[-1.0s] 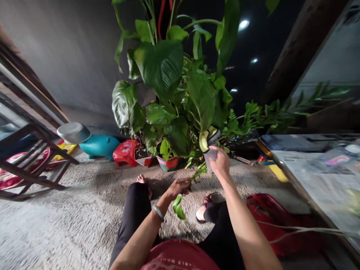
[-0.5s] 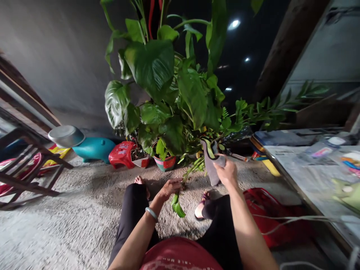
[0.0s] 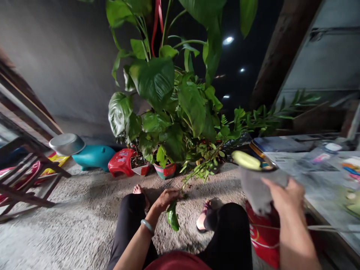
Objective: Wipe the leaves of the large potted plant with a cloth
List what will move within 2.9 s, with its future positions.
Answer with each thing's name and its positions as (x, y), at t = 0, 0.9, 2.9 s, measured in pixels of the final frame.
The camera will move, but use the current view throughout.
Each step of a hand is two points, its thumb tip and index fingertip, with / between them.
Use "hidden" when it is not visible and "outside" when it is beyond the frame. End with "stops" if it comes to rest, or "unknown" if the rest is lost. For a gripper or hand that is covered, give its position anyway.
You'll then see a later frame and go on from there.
gray and yellow cloth: (258, 182) (189, 213) (204, 178)
left hand: (181, 193)/(181, 191) (173, 188)/(173, 183) (159, 160)/(161, 159)
right hand: (258, 177)/(265, 175) (193, 209)/(189, 204) (206, 172)/(210, 168)

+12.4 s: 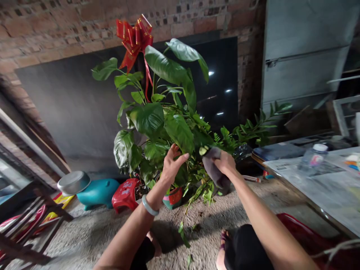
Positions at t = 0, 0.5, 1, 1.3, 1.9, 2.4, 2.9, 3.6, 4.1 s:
gray and yellow cloth: (214, 166) (209, 165) (208, 172) (209, 122) (216, 210) (161, 162) (180, 177) (206, 220) (183, 188)
right hand: (214, 155)/(216, 153) (214, 153)/(211, 147) (210, 160)/(206, 157) (211, 135)/(212, 126) (219, 203)/(219, 201) (172, 169)/(170, 163) (183, 180)/(184, 177) (209, 211)/(209, 206) (185, 182)/(186, 180)

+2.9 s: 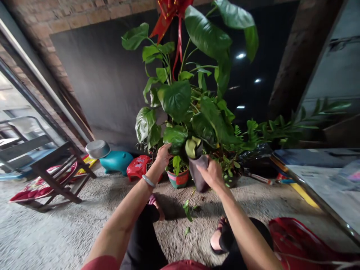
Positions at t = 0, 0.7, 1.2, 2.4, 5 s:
gray and yellow cloth: (197, 161) (219, 203) (198, 171) (209, 197) (155, 126)
left hand: (172, 142)/(170, 144) (171, 151)/(167, 154) (186, 146)/(183, 147) (156, 158)/(155, 160) (154, 141)/(152, 142)
right hand: (199, 164)/(201, 162) (223, 196)/(223, 192) (201, 166)/(203, 164) (208, 187)/(211, 185) (158, 124)/(159, 114)

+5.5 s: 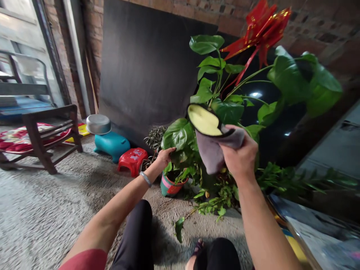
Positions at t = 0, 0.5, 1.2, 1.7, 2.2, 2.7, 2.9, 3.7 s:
gray and yellow cloth: (212, 140) (198, 191) (230, 154) (229, 165) (278, 174) (338, 184) (257, 180) (245, 217)
right hand: (218, 140)/(220, 130) (205, 187)/(199, 179) (240, 146)/(236, 136) (239, 164)/(234, 154) unknown

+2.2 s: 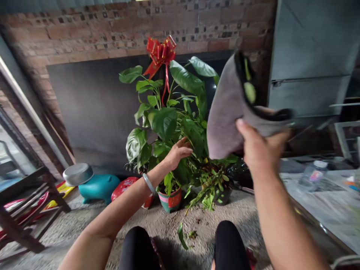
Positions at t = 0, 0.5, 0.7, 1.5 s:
gray and yellow cloth: (202, 147) (236, 136) (199, 159) (209, 193)
left hand: (191, 148)/(189, 139) (187, 142)/(185, 144) (185, 145)/(183, 146) (177, 174)/(172, 177)

